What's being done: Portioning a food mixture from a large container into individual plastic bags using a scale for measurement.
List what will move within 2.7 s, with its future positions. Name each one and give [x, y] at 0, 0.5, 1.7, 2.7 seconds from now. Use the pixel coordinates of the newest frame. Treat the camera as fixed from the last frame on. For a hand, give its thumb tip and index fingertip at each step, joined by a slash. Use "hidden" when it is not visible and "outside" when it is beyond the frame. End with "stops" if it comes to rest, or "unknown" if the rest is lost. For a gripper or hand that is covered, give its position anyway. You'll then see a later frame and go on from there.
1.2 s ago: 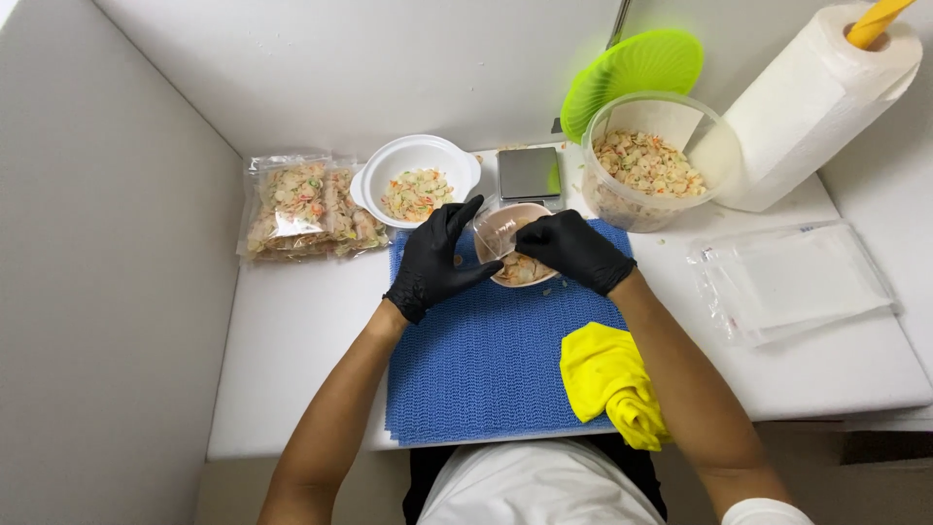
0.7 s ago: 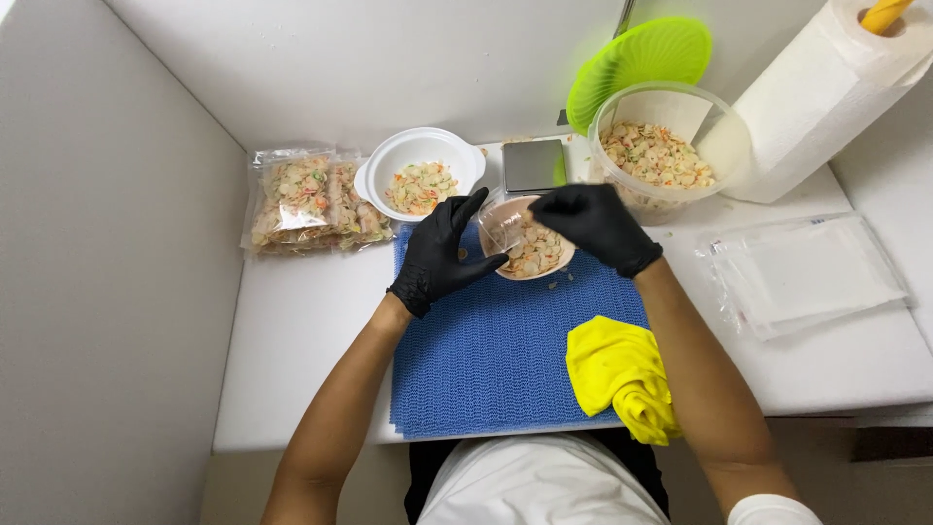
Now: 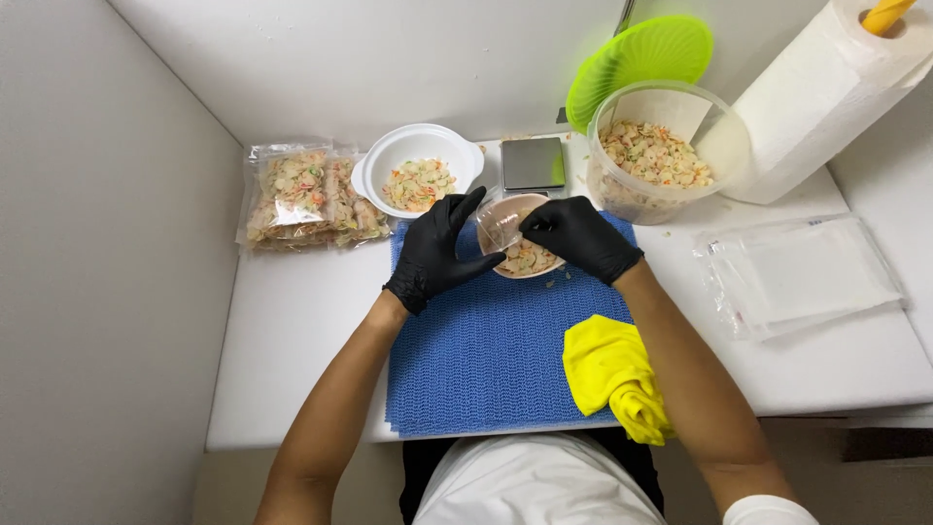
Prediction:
right hand: [524, 232]/[522, 226] [524, 228]/[521, 221] [524, 213]/[527, 203] [516, 218]/[514, 196]

